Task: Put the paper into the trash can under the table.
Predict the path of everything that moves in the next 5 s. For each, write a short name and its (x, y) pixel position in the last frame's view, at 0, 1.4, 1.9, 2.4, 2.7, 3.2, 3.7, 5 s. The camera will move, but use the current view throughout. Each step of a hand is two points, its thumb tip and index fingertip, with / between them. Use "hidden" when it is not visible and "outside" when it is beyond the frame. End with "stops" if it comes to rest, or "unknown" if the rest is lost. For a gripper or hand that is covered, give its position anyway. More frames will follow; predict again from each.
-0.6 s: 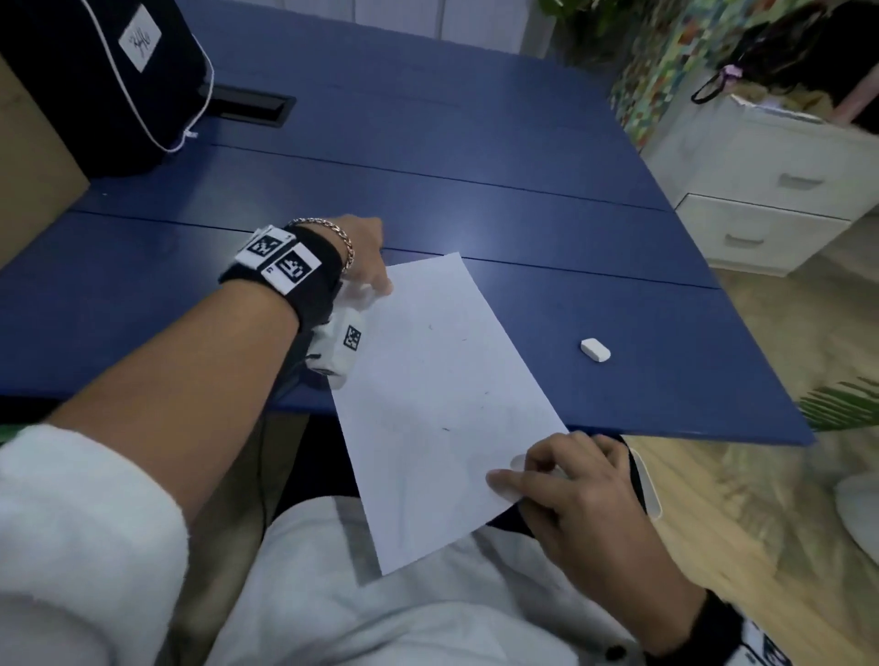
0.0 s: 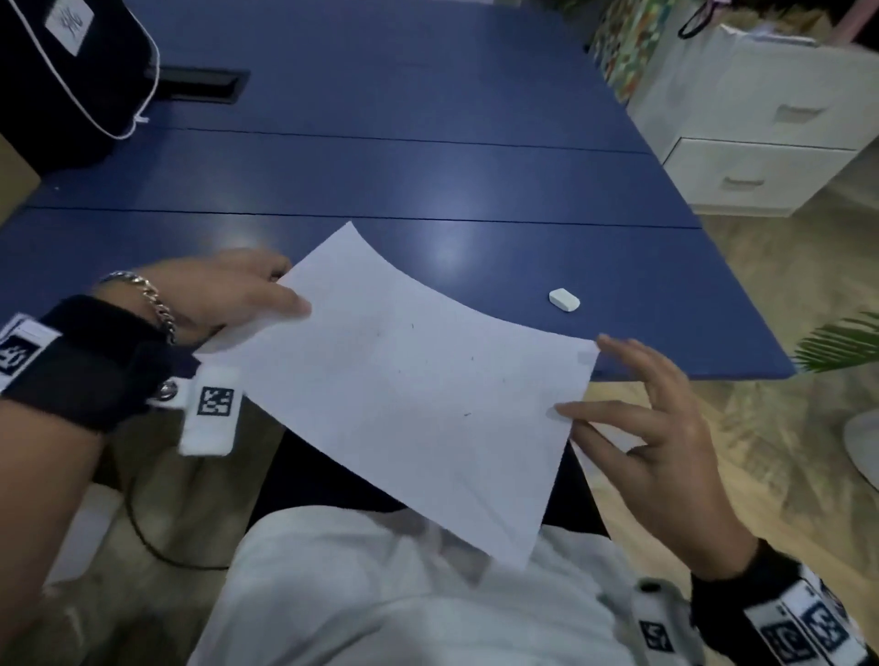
white sheet of paper: (419, 391) (550, 432) (598, 427) (597, 434) (572, 436) stops
right hand: (572, 422)/(560, 410) (612, 448)/(604, 443) (572, 418)/(561, 393) (569, 431)/(568, 404) (592, 446)/(592, 436) (608, 448)/(603, 453) (619, 436)/(620, 434) (585, 415)/(591, 411)

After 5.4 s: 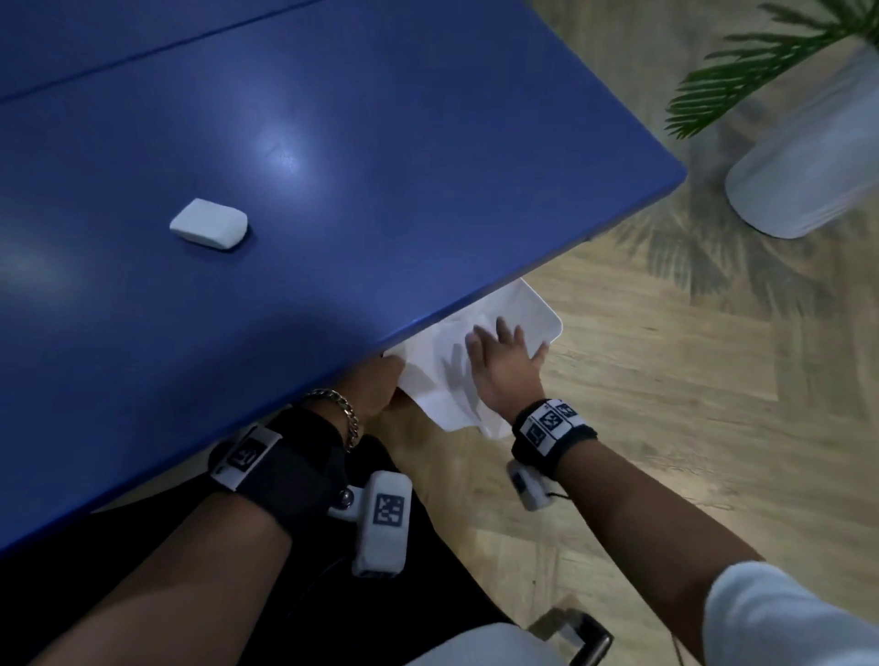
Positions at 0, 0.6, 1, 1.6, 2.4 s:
white sheet of paper: (450, 365) (452, 401) (489, 459) (56, 645) outside
left hand: (398, 357)/(406, 371) (392, 351)/(371, 363) (402, 406)/(422, 405) outside outside
right hand: (470, 338)/(471, 331) (507, 340)/(499, 287) (530, 423)/(527, 412) (414, 555)/(410, 501) outside

